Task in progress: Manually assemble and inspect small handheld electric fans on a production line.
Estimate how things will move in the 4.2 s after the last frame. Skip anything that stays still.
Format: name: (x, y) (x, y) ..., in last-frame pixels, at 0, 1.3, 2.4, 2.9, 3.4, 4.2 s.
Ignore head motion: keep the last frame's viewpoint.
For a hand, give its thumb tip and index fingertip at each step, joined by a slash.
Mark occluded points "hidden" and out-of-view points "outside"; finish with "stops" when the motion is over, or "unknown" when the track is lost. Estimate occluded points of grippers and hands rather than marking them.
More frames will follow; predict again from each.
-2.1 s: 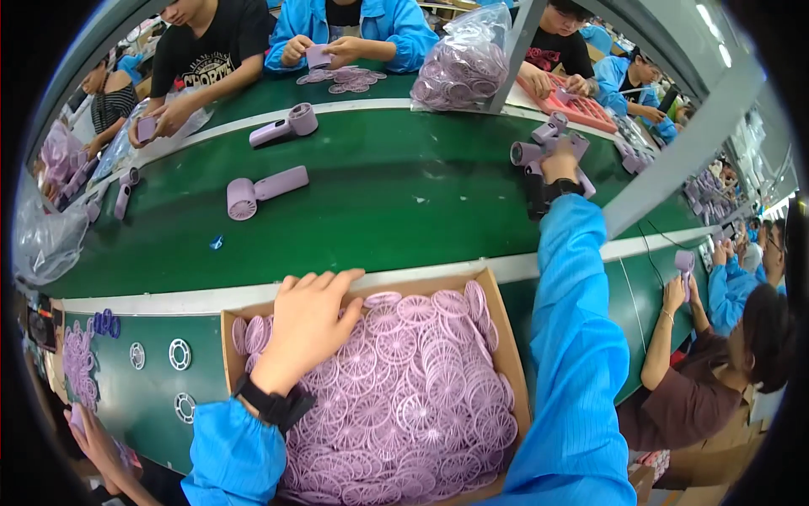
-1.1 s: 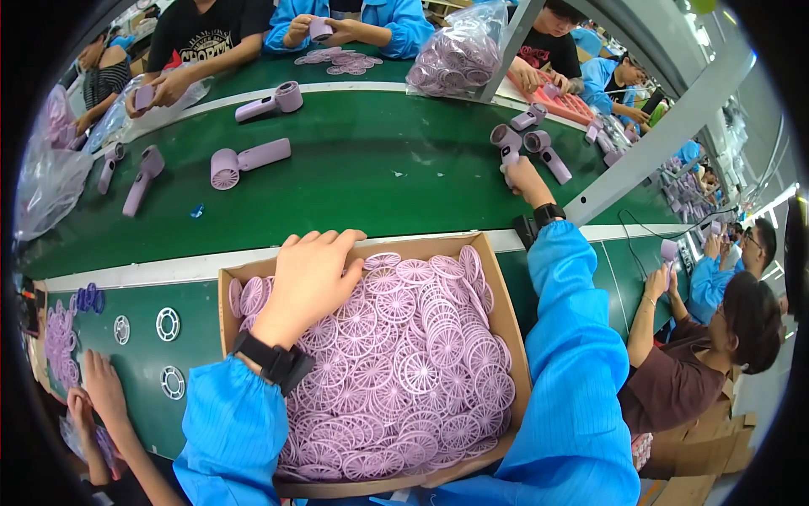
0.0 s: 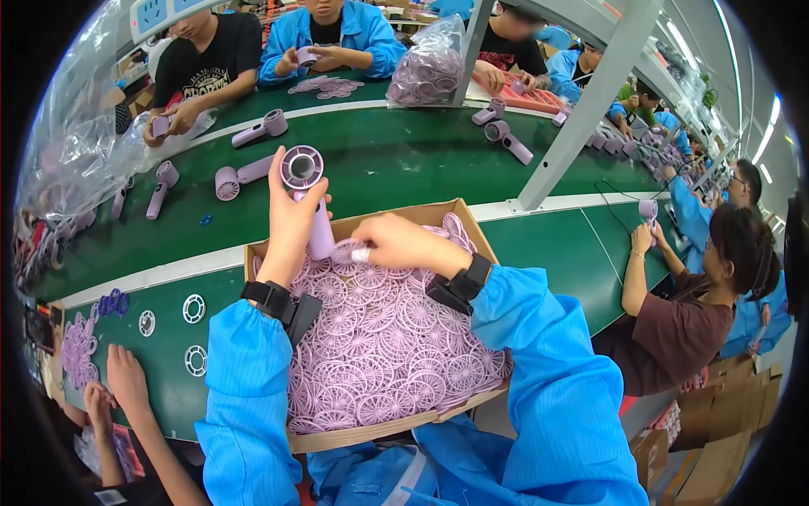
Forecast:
lilac handheld fan: (310, 196) (320, 186) (341, 204) stops
round lilac fan grille: (349, 253) (368, 184) (366, 172) (368, 167) (364, 173) (356, 172)
left hand: (329, 185)/(292, 151) (352, 186)/(301, 133) (362, 192)/(332, 152) (312, 160)/(369, 200) (312, 162)/(359, 220) (307, 165)/(362, 229)
right hand: (362, 252)/(356, 248) (379, 178)/(364, 170) (372, 198)/(368, 168) (373, 196)/(371, 165) (374, 200)/(365, 172) (370, 195)/(361, 167)

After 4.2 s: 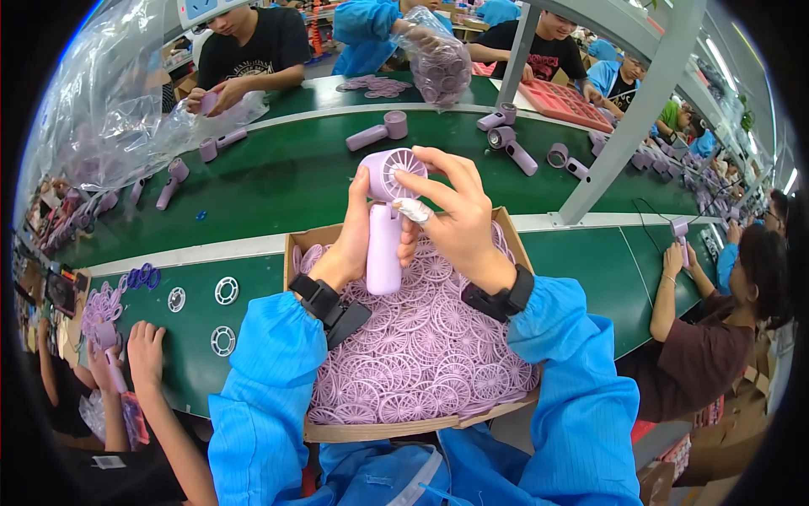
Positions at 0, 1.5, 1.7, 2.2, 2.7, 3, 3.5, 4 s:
lilac handheld fan: (388, 209) (405, 203) (392, 209) (337, 181) (289, 192) stops
lilac handheld fan: (511, 148) (511, 148) (511, 148) (511, 148) (473, 149) (461, 145) (338, 184) (335, 193)
left hand: (355, 162)/(405, 229) (397, 185)/(388, 163) (411, 195)/(398, 159) (373, 183)/(356, 157) (409, 229)/(407, 221) (413, 204)/(412, 197) (388, 181)/(386, 180) (387, 179)/(341, 135)
right hand: (415, 197)/(408, 168) (417, 183)/(406, 160) (417, 191)/(414, 155) (467, 155)/(456, 146) (497, 168)/(503, 155) (482, 146)/(475, 150) (400, 277)/(390, 261) (412, 210)/(406, 189)

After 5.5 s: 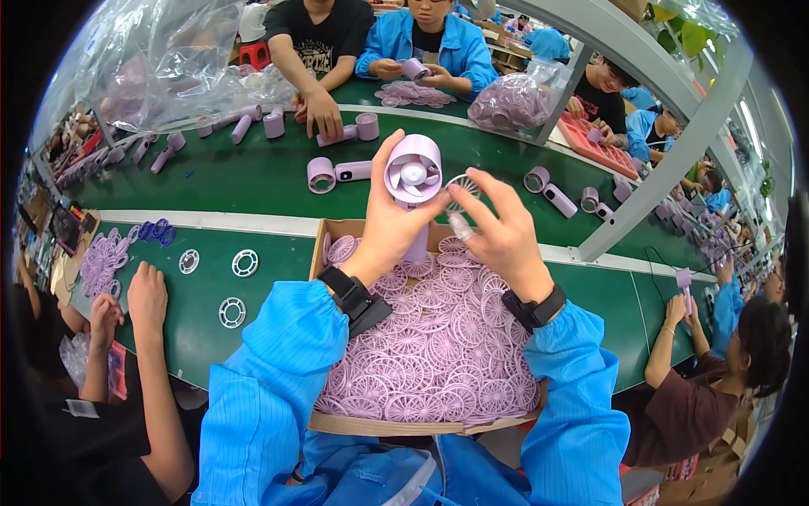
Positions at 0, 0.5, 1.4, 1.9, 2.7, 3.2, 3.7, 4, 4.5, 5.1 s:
lilac handheld fan: (413, 187) (441, 211) (438, 220) (429, 228) (374, 189) (347, 173) stops
lilac handheld fan: (549, 190) (549, 190) (549, 190) (549, 190) (549, 190) (507, 181) (477, 161) (386, 183) (399, 189) (394, 186)
left hand: (446, 199)/(403, 136) (441, 217)/(425, 162) (444, 224)/(430, 168) (456, 213)/(444, 169) (416, 187)/(400, 164) (435, 202)/(443, 192) (443, 200)/(454, 201) (431, 187)/(431, 196) (421, 184)/(380, 146) (412, 178)/(370, 145)
right hand: (460, 213)/(457, 185) (453, 219)/(453, 189) (453, 222)/(450, 193) (460, 202)/(464, 165) (517, 182)/(507, 176) (532, 202)/(540, 185) (502, 173)/(501, 181) (422, 277)/(412, 253) (401, 306)/(386, 286) (416, 273)/(403, 259)

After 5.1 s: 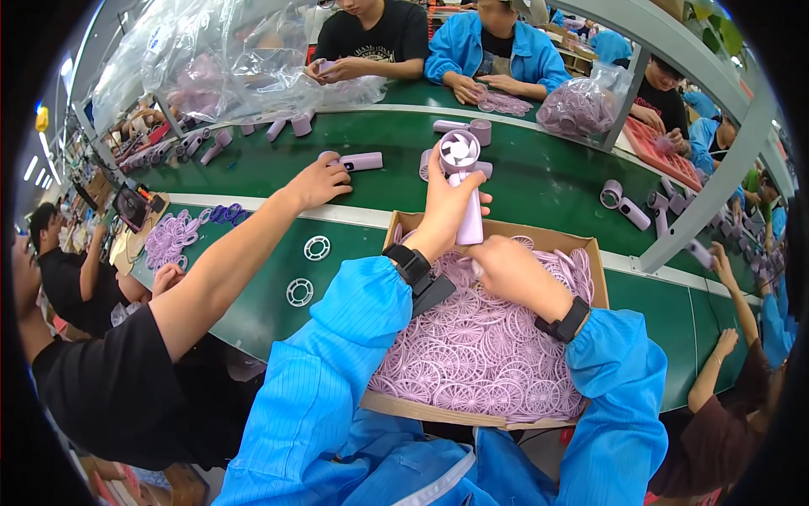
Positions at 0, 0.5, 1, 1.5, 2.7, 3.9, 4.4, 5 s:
lilac handheld fan: (464, 180) (481, 172) (481, 172) (478, 180) (505, 210) (531, 196) (514, 196) (514, 196)
lilac handheld fan: (623, 204) (623, 204) (623, 204) (623, 204) (623, 204) (623, 204) (620, 193) (516, 143)
left hand: (482, 176)/(443, 144) (509, 188)/(466, 126) (512, 190)/(465, 125) (503, 189)/(462, 139) (528, 219)/(508, 163) (509, 204)/(510, 186) (508, 230)/(510, 227) (507, 176)/(512, 181)
right hand: (481, 269)/(470, 255) (523, 192)/(516, 178) (525, 192)/(522, 177) (522, 208)/(523, 174) (523, 197)/(524, 167) (539, 203)/(522, 205) (611, 194)/(616, 187) (563, 178)/(557, 170)

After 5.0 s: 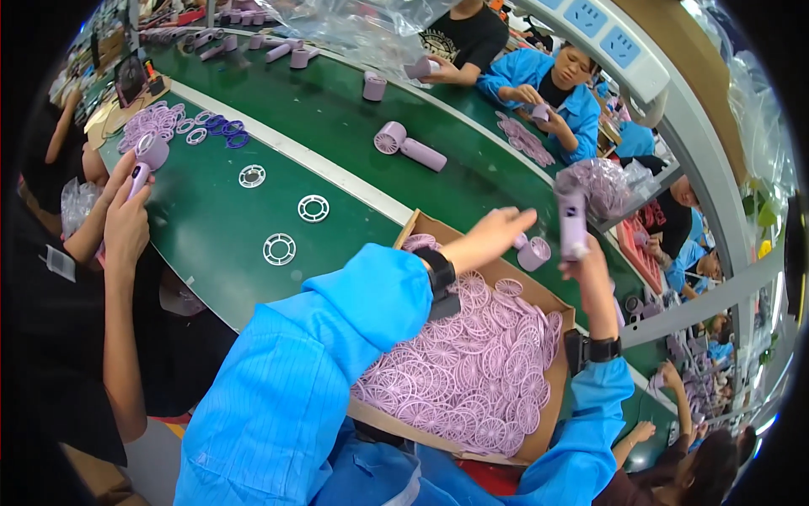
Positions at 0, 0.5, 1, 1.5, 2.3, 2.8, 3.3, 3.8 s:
lilac handheld fan: (573, 215) (506, 228) (507, 222) (548, 239) (529, 263) (530, 266) (533, 273) (539, 278)
round lilac fan grille: hidden hidden (510, 265) (540, 256) (543, 242) (543, 244) (543, 243) (545, 255)
left hand: (529, 227)/(527, 231) (521, 227)/(508, 207) (517, 220)/(482, 168) (538, 251)/(527, 166) (529, 262)/(529, 205) (528, 265)/(533, 208) (535, 276)/(542, 220) (544, 260)/(549, 228)
right hand: (571, 249)/(567, 239) (444, 322)/(450, 303) (511, 269)/(514, 259) (541, 254)/(541, 239) (533, 263)/(553, 240) (531, 265)/(547, 244) (538, 257)/(549, 238) (559, 252)/(557, 231)

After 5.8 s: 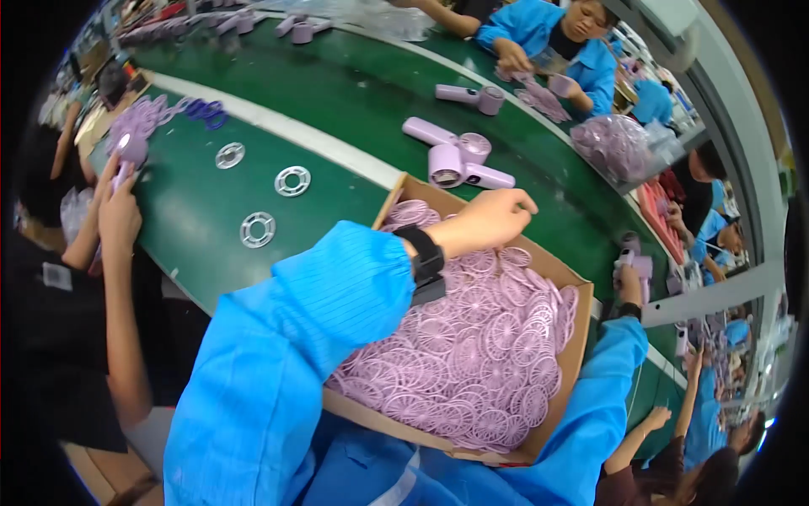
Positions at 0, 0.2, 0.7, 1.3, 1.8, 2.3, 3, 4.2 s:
lilac handheld fan: (628, 257) (585, 195) (483, 170) (475, 173) (490, 176) (487, 171) (483, 172) (496, 221)
round lilac fan grille: hidden hidden hidden (475, 262) (533, 207) (523, 210) (519, 198) (524, 197)
left hand: (513, 213)/(518, 212) (507, 211)/(505, 213) (510, 173)/(494, 157) (500, 168)/(497, 173) (518, 198)/(519, 176) (517, 198)/(509, 173) (510, 184)/(503, 179) (513, 221)/(516, 163)
right hand: (613, 257)/(614, 259) (590, 208)/(579, 209) (426, 282)/(418, 254) (485, 258)/(487, 255) (538, 206)/(542, 198) (541, 210)/(529, 195) (507, 224)/(522, 193) (515, 223)/(532, 195)

